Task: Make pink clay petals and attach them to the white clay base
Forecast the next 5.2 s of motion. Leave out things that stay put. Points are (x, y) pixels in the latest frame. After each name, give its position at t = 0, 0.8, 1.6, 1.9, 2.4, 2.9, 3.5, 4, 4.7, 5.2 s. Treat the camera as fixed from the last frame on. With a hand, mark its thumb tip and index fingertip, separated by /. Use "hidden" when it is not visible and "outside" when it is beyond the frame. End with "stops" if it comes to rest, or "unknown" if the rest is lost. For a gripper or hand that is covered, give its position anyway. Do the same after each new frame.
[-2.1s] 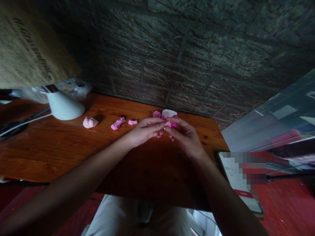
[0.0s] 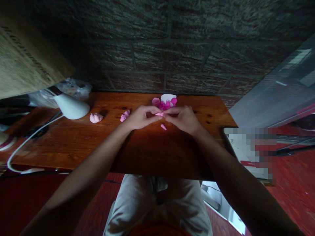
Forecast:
rolled pink clay bud: (163, 127) (163, 127) (163, 127) (163, 127) (165, 127) (167, 127) (165, 120) (162, 116) (162, 126) (162, 126)
small pink clay lump: (159, 114) (143, 108) (134, 114) stops
thin pink clay petal: hidden (172, 99) (164, 109) (163, 107) (166, 103) (173, 99) (173, 104) (168, 104) (163, 110) (162, 114)
left hand: (163, 118)/(163, 117) (152, 107)/(145, 114) (135, 116)/(140, 118) (138, 117)/(140, 116) (169, 127)/(159, 129) (170, 129)/(165, 129) (166, 125)/(164, 119) (163, 122)/(162, 118) (161, 117)/(162, 110) (161, 117)/(164, 114)
right hand: (164, 116)/(159, 117) (169, 101)/(170, 102) (165, 105)/(163, 113) (165, 109)/(162, 108) (168, 105)/(164, 102) (176, 96)/(172, 96) (172, 103)/(169, 106) (168, 106)/(164, 104) (163, 112)/(159, 112) (160, 113)/(157, 120)

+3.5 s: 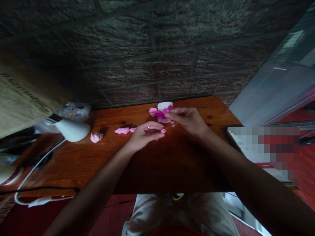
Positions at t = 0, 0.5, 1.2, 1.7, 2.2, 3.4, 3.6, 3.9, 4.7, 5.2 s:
thin pink clay petal: (167, 115) (163, 115) (160, 121) (159, 126) (160, 125) (159, 121) (158, 122) (158, 125) (160, 122) (160, 121)
left hand: (164, 136)/(162, 129) (162, 133)/(160, 129) (159, 128)/(159, 121) (159, 129)/(161, 125) (158, 129)/(160, 128) (136, 129)/(138, 129) (137, 129)/(138, 129) (138, 128)/(138, 128) (161, 134)/(161, 132) (162, 136)/(164, 134)
right hand: (166, 115)/(165, 117) (163, 118)/(159, 116) (160, 124)/(156, 123) (156, 126)/(155, 132) (158, 127)/(157, 131) (159, 122)/(157, 120) (157, 124)/(155, 120) (156, 126)/(155, 127) (157, 125)/(158, 124) (160, 120)/(157, 120)

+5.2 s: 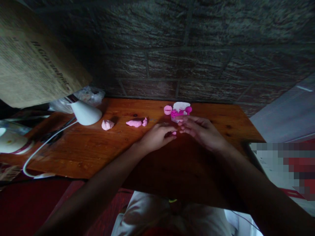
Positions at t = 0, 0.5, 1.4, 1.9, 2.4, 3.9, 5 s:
rolled pink clay bud: (174, 133) (176, 131) (176, 127) (173, 126) (172, 127) (175, 135) (175, 130)
left hand: (175, 136)/(178, 134) (175, 133)/(177, 133) (179, 132)/(176, 127) (177, 131)/(175, 126) (177, 132)/(173, 127) (177, 138)/(176, 137) (177, 134)/(178, 131)

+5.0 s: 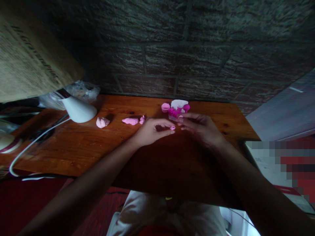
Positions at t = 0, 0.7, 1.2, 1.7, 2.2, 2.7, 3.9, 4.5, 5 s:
left hand: (174, 133)/(175, 129) (175, 132)/(176, 129) (174, 131)/(175, 129) (174, 131)/(174, 128) (174, 131)/(174, 128) (174, 132)/(172, 129) (172, 128)/(170, 125) stops
right hand: (179, 121)/(177, 118) (179, 119)/(176, 118) (181, 116)/(179, 115) (183, 114)/(180, 115) (180, 118)/(177, 119) (179, 120)/(177, 120) (179, 119)/(177, 119) (176, 122)/(174, 120) (175, 123)/(174, 119)

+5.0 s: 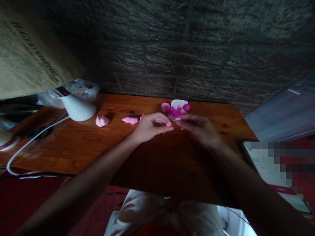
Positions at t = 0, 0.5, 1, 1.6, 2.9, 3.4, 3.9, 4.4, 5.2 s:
rolled pink clay bud: (168, 124) (169, 126) (170, 125) (172, 124) (173, 121) (173, 120) (172, 118) (172, 119) (174, 122)
left hand: (175, 130)/(169, 125) (176, 131)/(172, 128) (176, 132)/(170, 128) (175, 129)/(171, 125) (174, 125)/(173, 120) (174, 125)/(174, 118) (172, 123)/(171, 118) (172, 123)/(171, 117) (175, 127)/(172, 122)

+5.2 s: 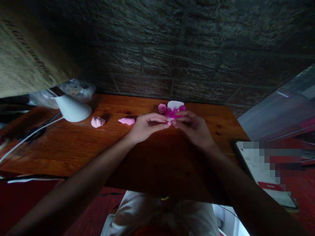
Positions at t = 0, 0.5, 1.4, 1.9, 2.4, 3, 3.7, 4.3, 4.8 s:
right hand: (171, 122)/(173, 117) (170, 124)/(168, 120) (170, 126)/(169, 121) (170, 126)/(169, 122) (170, 124)/(169, 121) (171, 125)/(169, 120) (169, 125)/(168, 119) (169, 126)/(168, 121) (169, 129)/(169, 122)

